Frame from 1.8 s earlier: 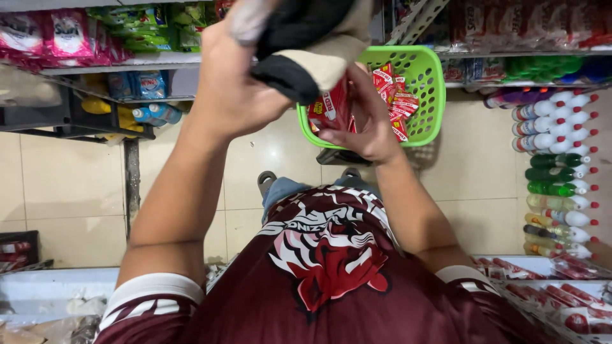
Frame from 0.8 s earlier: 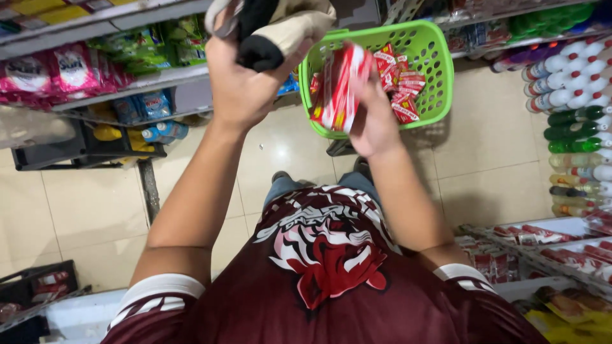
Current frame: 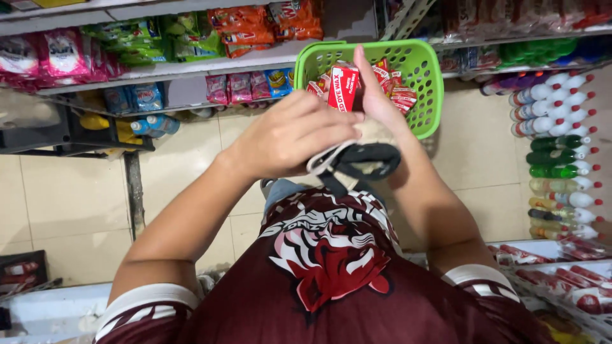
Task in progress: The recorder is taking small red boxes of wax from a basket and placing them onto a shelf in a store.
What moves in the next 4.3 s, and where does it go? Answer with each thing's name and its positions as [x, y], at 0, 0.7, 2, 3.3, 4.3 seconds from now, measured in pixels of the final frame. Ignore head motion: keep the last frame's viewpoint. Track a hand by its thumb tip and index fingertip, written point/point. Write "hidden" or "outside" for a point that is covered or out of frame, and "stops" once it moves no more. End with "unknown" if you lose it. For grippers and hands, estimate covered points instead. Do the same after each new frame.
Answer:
beige cloth mitt with black trim: [359, 158] [264, 91] outside outside outside
small red wax box: [343, 89] [355, 72] outside hidden hidden
left hand: [342, 138]/[354, 125] [271, 111]/[274, 93] outside outside outside
right hand: [361, 51]/[336, 75] [382, 65]/[327, 25] outside outside [405, 19]/[403, 12]

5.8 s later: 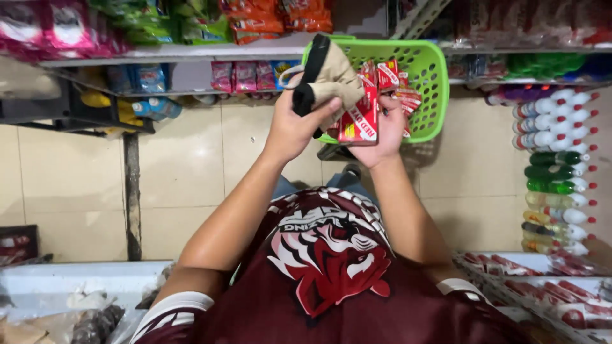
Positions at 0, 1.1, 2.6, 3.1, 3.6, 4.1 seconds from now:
beige cloth mitt with black trim: [327, 78] [343, 104] [319, 118] [280, 79] [344, 161] [335, 132]
small red wax box: [360, 118] [336, 139] [341, 142] [329, 125] [325, 105] hidden
left hand: [339, 104]/[324, 74] [333, 117]/[339, 84] [324, 135]/[312, 105] [301, 104]/[292, 83] [323, 155]/[335, 139] [318, 136]/[329, 114]
right hand: [385, 92]/[359, 81] [364, 101]/[338, 88] [357, 99]/[327, 83] [344, 102]/[318, 103] [343, 92]/[328, 79] [331, 108]/[336, 84]

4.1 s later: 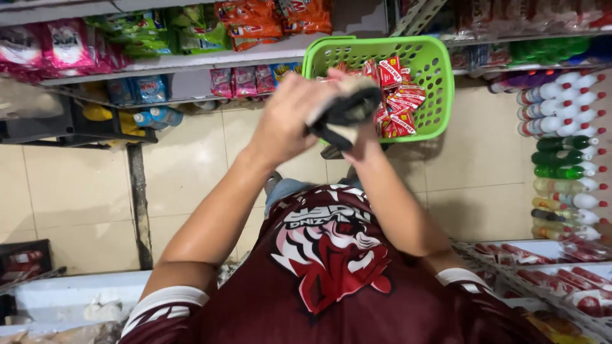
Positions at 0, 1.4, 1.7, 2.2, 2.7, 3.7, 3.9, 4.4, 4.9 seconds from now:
beige cloth mitt with black trim: [346, 110] [312, 71] [334, 130] [329, 103] [328, 87] [328, 90] [353, 143] [325, 95] [293, 51]
small red wax box: hidden [318, 119] [318, 79] [323, 68] [332, 127] [326, 89] [325, 81] [312, 65] [309, 117]
left hand: [330, 117]/[339, 91] [307, 96]/[303, 52] [311, 127]/[324, 102] [320, 108]/[323, 81] [326, 95]/[324, 63] [314, 103]/[323, 63] [328, 129]/[341, 116] [308, 102]/[314, 70] [288, 79]/[278, 31]
right hand: [340, 93]/[344, 69] [336, 93]/[307, 84] [352, 74]/[322, 81] [357, 88]/[335, 83] [353, 98]/[333, 84] [377, 84]/[339, 65] [377, 70]/[332, 58] [376, 75]/[330, 65] [344, 105]/[322, 80]

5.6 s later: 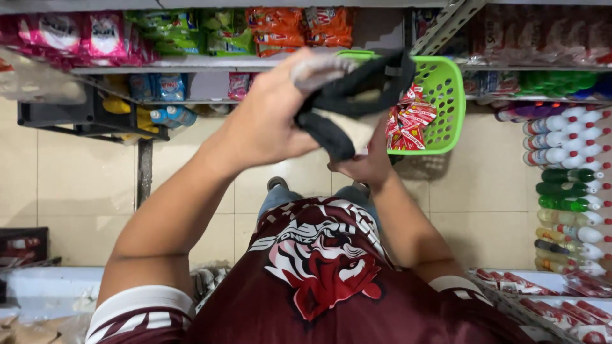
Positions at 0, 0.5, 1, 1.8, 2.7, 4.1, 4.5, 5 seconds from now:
beige cloth mitt with black trim: [354, 100] [358, 78] [340, 118] [336, 87] [369, 139] [335, 109] [323, 91] [274, 65]
small red wax box: [337, 130] [345, 135] [358, 75] [346, 135] [363, 83] hidden [345, 38] [366, 30]
left hand: [338, 129]/[345, 68] [340, 109]/[350, 47] [332, 142]/[339, 93] [332, 116]/[323, 63] [353, 128]/[363, 112] [318, 100]/[329, 85] [320, 89]/[319, 68] [295, 88]/[285, 72]
right hand: [368, 115]/[330, 100] [332, 151]/[338, 100] [350, 134]/[355, 107] [358, 70]/[323, 94] [378, 66]/[347, 79] [362, 85]/[337, 91] [370, 47]/[339, 63] outside/[340, 10]

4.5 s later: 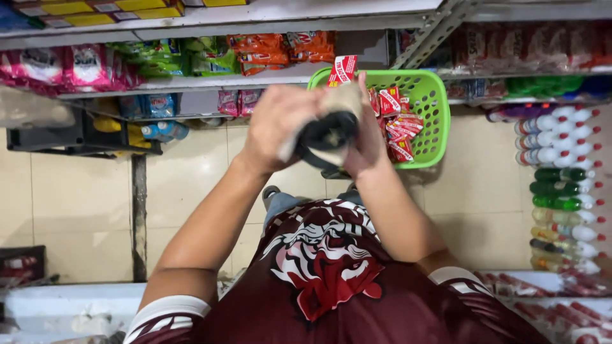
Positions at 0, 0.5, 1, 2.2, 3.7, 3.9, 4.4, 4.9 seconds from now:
beige cloth mitt with black trim: [327, 129] [278, 103] [249, 70] outside outside outside outside [323, 35]
small red wax box: [342, 73] [363, 69] [320, 65] outside hidden hidden hidden hidden
left hand: [325, 127]/[324, 109] [299, 123]/[288, 108] [266, 82]/[269, 70] outside outside outside outside [330, 42]/[325, 39]
right hand: [365, 81]/[337, 95] [390, 38]/[339, 52] [333, 46]/[315, 39] outside outside outside [428, 1]/outside [395, 95]/[403, 86]

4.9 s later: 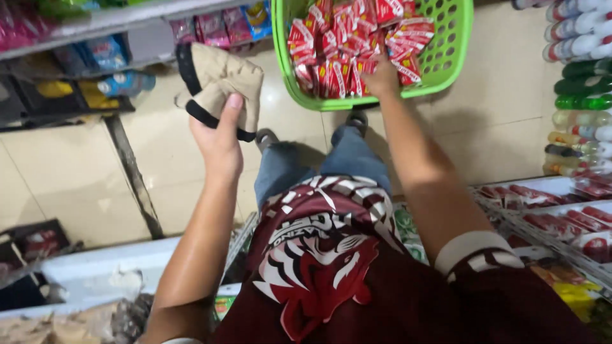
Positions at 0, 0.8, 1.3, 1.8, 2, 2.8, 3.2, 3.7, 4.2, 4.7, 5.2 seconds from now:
beige cloth mitt with black trim: [222, 88] [277, 87] [299, 161] [279, 146] [298, 163] [272, 131] [311, 174] [267, 125] [141, 107] [263, 173] [271, 169]
small red wax box: hidden [324, 95] [273, 94] [258, 86] [268, 91] [262, 78] [292, 81] [278, 93] [260, 109] [264, 97] [277, 99]
left hand: [234, 100]/[228, 89] [296, 111]/[263, 79] [287, 162]/[287, 136] [267, 141]/[265, 122] [281, 161]/[284, 138] [255, 129]/[256, 107] [286, 161]/[297, 151] [261, 125]/[250, 100] [189, 144]/[148, 106] [235, 191]/[230, 145] [252, 175]/[246, 138]
right hand: [363, 75]/[374, 59] [340, 62]/[320, 55] [292, 67]/[263, 54] [285, 68]/[272, 77] [287, 62]/[255, 45] [293, 80]/[262, 64] [323, 59]/[288, 27] [304, 84]/[274, 64] [248, 139]/[255, 64] [255, 158]/[270, 108] [257, 178]/[270, 113]

